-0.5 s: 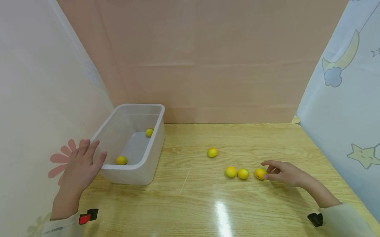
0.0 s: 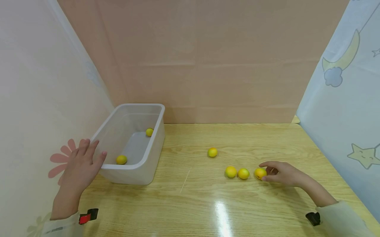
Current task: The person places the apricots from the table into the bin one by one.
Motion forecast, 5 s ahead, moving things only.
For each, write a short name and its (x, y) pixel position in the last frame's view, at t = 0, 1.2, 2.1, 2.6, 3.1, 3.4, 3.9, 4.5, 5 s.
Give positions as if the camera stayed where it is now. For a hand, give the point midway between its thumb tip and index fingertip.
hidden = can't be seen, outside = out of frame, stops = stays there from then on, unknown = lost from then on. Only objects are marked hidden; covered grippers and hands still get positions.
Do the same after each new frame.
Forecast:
yellow-orange apricot: (261, 174) (261, 173) (252, 163) (242, 159) (231, 156) (225, 154) (217, 150) (210, 148) (203, 145)
right hand: (265, 176) (265, 176) (256, 167) (247, 162) (234, 159) (228, 156) (220, 153) (212, 150) (205, 148)

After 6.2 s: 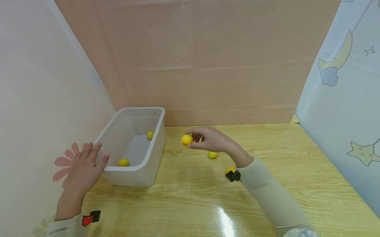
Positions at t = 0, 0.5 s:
yellow-orange apricot: (187, 140) (176, 138)
right hand: (189, 143) (178, 141)

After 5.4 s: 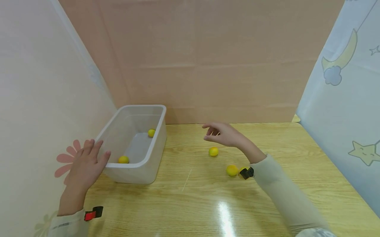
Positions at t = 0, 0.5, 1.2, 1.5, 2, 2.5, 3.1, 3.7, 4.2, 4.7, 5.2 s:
right hand: (206, 134) (220, 139) (238, 155) (244, 160) (250, 165) (250, 170) (248, 173) (247, 174) (247, 173) (248, 171) (246, 167)

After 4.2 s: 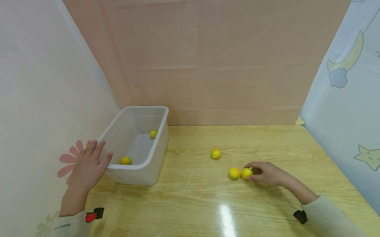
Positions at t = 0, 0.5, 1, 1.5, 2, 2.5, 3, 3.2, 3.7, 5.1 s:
yellow-orange apricot: (247, 174) (248, 172) (246, 168) (242, 165) (237, 161) (232, 159) (227, 157) (223, 156) (215, 153) (197, 148)
right hand: (250, 176) (251, 174) (249, 171) (245, 166) (241, 164) (234, 161) (230, 159) (226, 158) (218, 155) (199, 149)

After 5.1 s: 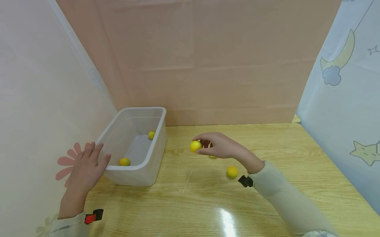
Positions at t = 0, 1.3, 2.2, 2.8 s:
yellow-orange apricot: (196, 147) (176, 142) (167, 138) (158, 136)
right hand: (197, 148) (177, 144) (167, 140) (159, 138)

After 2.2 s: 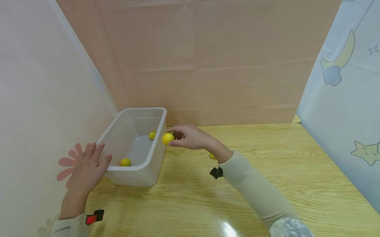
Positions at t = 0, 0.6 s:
yellow-orange apricot: (168, 139) (159, 137)
right hand: (168, 141) (160, 139)

